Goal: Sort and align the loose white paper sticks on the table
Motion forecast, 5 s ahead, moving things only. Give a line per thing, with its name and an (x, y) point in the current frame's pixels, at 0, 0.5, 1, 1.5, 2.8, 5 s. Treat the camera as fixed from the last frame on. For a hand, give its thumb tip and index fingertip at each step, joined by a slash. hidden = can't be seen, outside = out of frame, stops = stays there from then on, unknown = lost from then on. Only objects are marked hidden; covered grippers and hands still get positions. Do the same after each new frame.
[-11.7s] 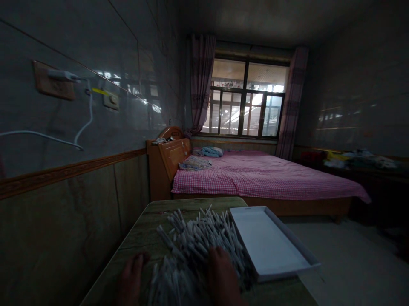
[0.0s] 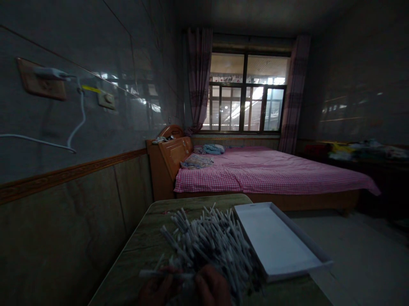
right hand: (196, 274)/(198, 289) (199, 267)/(202, 283) (198, 280)/(194, 282) (197, 277)/(195, 273) (201, 277)/(193, 274) (187, 282)/(179, 291)

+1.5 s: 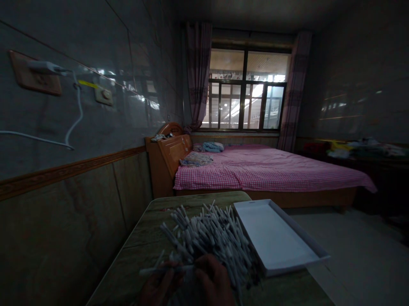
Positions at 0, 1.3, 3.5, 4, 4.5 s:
right hand: (197, 272)/(195, 268) (201, 272)/(193, 269) (187, 277)/(179, 285) (167, 290)/(169, 282) (212, 257)/(205, 253)

